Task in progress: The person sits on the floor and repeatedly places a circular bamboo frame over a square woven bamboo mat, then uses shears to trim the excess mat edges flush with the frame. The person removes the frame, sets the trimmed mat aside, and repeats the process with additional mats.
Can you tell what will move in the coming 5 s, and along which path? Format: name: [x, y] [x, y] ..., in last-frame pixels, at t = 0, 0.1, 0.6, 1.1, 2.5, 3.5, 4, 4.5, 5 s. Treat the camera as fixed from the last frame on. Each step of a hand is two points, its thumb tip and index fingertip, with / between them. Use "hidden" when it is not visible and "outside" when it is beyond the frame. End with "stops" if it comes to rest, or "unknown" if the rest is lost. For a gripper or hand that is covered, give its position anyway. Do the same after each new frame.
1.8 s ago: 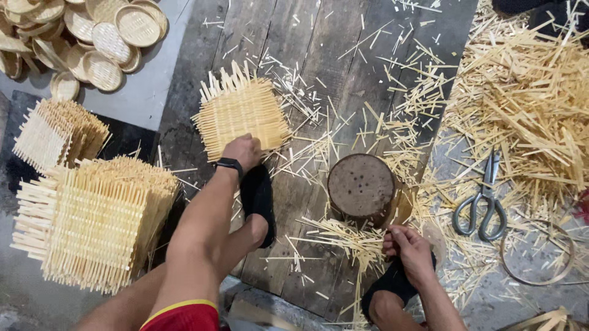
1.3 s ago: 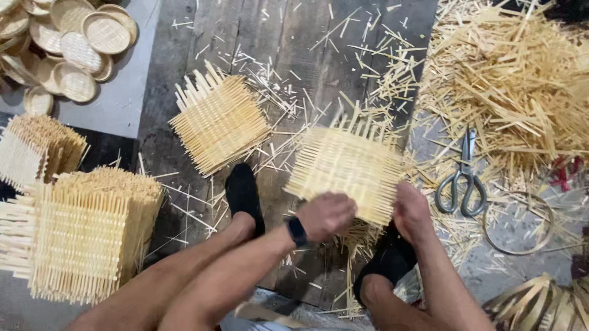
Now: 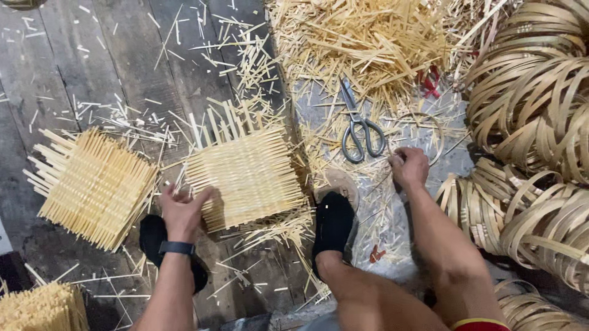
woven bamboo mat: [245, 177] [241, 176] [241, 176] [241, 176] [255, 162] [257, 154] [253, 159] [259, 154] [254, 162]
thin bamboo ring: [416, 140] [427, 142] outside outside [230, 179] [238, 173] [217, 175] [223, 148] [228, 164]
left hand: [209, 190]/[172, 184] [197, 184]/[153, 179] [305, 164]/[321, 167] [226, 146]/[271, 184] [222, 172]/[218, 166] [227, 163]/[223, 162] [234, 136]/[231, 128] [244, 126]/[247, 127] [246, 132]/[244, 128]
right hand: [392, 160]/[399, 155] [408, 152]/[410, 151] [331, 205]/[326, 190] [261, 195]/[255, 184] [281, 152]/[285, 144] [285, 146]/[287, 142] [250, 203]/[245, 149] [252, 157]/[249, 140] [280, 98]/[274, 105]

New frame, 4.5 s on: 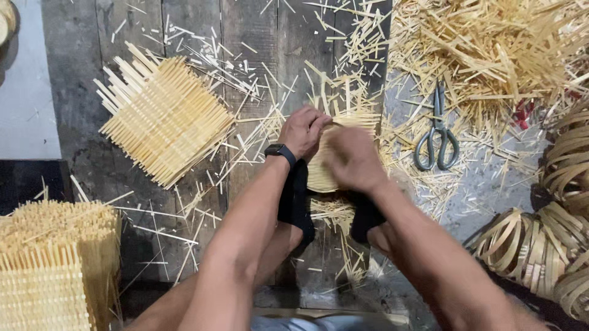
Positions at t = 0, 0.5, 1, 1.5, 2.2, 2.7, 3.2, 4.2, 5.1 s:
woven bamboo mat: [329, 154] [324, 164] [328, 169] [332, 166] [339, 166] stops
thin bamboo ring: [329, 156] [324, 163] [329, 170] [332, 167] [340, 167] stops
round wooden mold: hidden hidden [329, 169] [333, 167] [341, 167] stops
metal shears: [437, 128] [437, 128] [437, 128] [425, 148] [386, 168] [398, 168] [395, 163] [386, 163] [387, 161]
left hand: [325, 118]/[325, 119] [329, 129]/[325, 122] [317, 211]/[326, 209] [352, 191]/[345, 143] [336, 191]/[344, 150] [333, 197]/[352, 157] [360, 194]/[329, 154] [349, 195]/[352, 157] [351, 191]/[337, 158]
right hand: [325, 157]/[327, 137] [386, 107]/[369, 108] [442, 179]/[446, 172] [417, 173]/[421, 170] [394, 185]/[410, 174] [406, 174]/[418, 164] [398, 177]/[416, 166] [403, 168]/[408, 165] [405, 176]/[408, 160]

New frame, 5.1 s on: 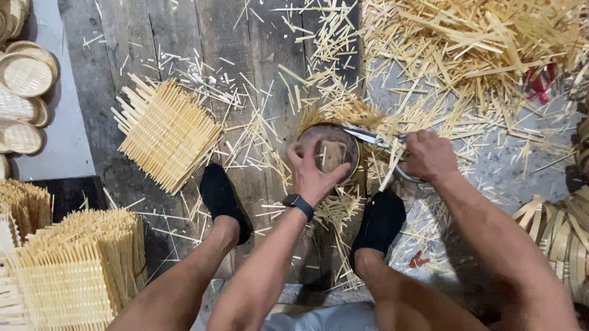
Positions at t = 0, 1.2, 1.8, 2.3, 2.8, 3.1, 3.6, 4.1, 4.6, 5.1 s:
woven bamboo mat: [328, 154] [330, 153] hidden hidden hidden hidden hidden hidden [324, 151] [305, 181]
thin bamboo ring: [328, 154] [330, 153] [332, 158] [338, 159] [341, 168] [341, 169] [341, 166] [329, 156] [324, 151] [305, 181]
round wooden mold: [328, 154] [330, 153] [332, 158] [338, 159] [341, 170] [341, 170] [341, 165] [329, 156] [336, 162] [370, 169]
metal shears: [383, 143] [385, 145] [383, 145] [443, 118] [450, 117] stops
left hand: [341, 173]/[322, 141] [346, 179]/[342, 136] [329, 189]/[358, 159] [348, 178]/[328, 138] [328, 143]/[324, 139] [321, 141]/[316, 135] [315, 171]/[313, 167] [315, 176]/[319, 177] [314, 163]/[313, 146] [279, 172]/[278, 170]
right hand: [405, 158]/[409, 141] [399, 155]/[413, 142] [404, 160]/[414, 144] [433, 150]/[460, 136] [369, 155]/[371, 159] [373, 159]/[375, 162] [372, 166]/[373, 170] [354, 174]/[356, 178] [328, 181]/[353, 151] [388, 184]/[384, 160]

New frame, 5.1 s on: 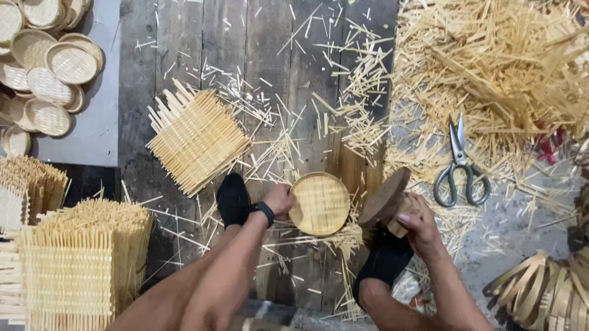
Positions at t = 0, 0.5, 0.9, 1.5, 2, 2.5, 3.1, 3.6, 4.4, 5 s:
round wooden mold: [388, 200] [361, 196] [343, 180] [346, 179] [336, 172] [336, 172] [336, 172] hidden hidden hidden
woven bamboo mat: [198, 140] [198, 140] [198, 140] [209, 129] [242, 150] [231, 144] [258, 125] [338, 169] [345, 169] [358, 172]
bundle of bamboo rings: [543, 294] [543, 294] [543, 294] [543, 294] [543, 294] [543, 294] [543, 294] [543, 294] [543, 294] outside
left hand: [295, 190]/[293, 189] [341, 177]/[337, 185] [252, 151]/[235, 130] [216, 143]/[219, 138] [243, 163]/[228, 155] [199, 156]/[198, 164] [201, 133]/[202, 142] [300, 164]/[287, 152] [307, 163]/[278, 141] [292, 150]/[262, 136]
right hand: [404, 217]/[401, 194] [387, 204]/[372, 186] [371, 202]/[365, 203] [373, 201]/[367, 203] [375, 203]/[367, 205] [375, 207]/[367, 209] [394, 190]/[386, 189] [371, 173]/[373, 165] outside outside

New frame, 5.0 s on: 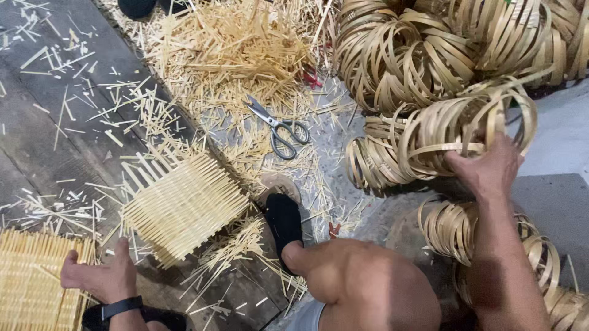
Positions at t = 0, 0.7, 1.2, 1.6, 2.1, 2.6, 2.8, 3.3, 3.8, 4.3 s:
thin bamboo ring: hidden hidden hidden hidden [352, 33] [174, 152] [178, 194] [135, 202] [181, 269] [159, 228]
bundle of bamboo rings: [440, 138] [390, 128] [373, 134] [359, 140] [276, 160] stops
left hand: [121, 243]/[75, 258] [119, 251]/[87, 262] [112, 258]/[75, 270] [103, 261]/[68, 272] [92, 251]/[58, 258] [107, 186]/[135, 171] [116, 209]/[138, 207] [84, 232]/[100, 236] [86, 213]/[142, 240] [79, 226]/[120, 217]
right hand: [448, 154]/[477, 138] [319, 104]/[329, 101] [331, 114]/[335, 110] [357, 117]/[365, 107] [375, 17]/[374, 43] [199, 104]/[204, 134] [164, 127]/[184, 154] [156, 202]/[168, 197] [134, 249]/[120, 244] [151, 182]/[154, 179]

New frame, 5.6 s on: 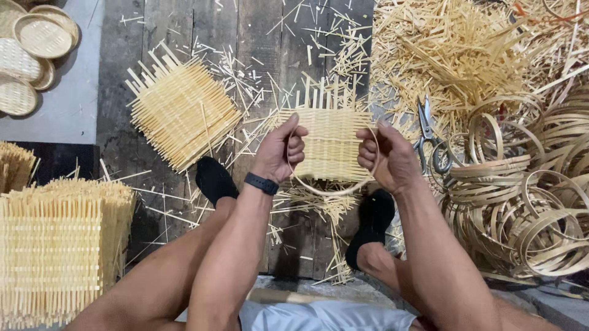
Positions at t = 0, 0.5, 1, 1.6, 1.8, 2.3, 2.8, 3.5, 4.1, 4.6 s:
metal shears: [428, 138] [428, 138] [428, 138] [428, 138] [428, 138] [428, 138] [428, 138] [428, 138] [428, 138] [413, 152]
woven bamboo mat: [328, 143] [328, 143] [323, 147] [321, 146] [321, 145] [321, 145] [328, 143] [320, 151] [317, 161] [315, 156]
thin bamboo ring: [333, 154] [323, 149] [321, 148] [319, 147] [320, 148] [320, 149] [327, 144] [320, 150] [317, 161] [316, 155]
left hand: [294, 112]/[302, 131] [293, 123]/[295, 139] [290, 144]/[286, 141] [289, 144]/[284, 142] [289, 143]/[283, 140] [290, 135]/[285, 138] [322, 115]/[324, 114] [321, 118]/[318, 115] [309, 195]/[319, 188] [328, 168]/[311, 132]
right hand: [383, 122]/[363, 137] [360, 142]/[356, 137] [351, 144]/[355, 139] [351, 143]/[354, 139] [352, 144]/[354, 139] [350, 143]/[350, 139] [303, 175]/[309, 145] [348, 111]/[340, 117] [396, 185]/[393, 181] [403, 178]/[419, 169]

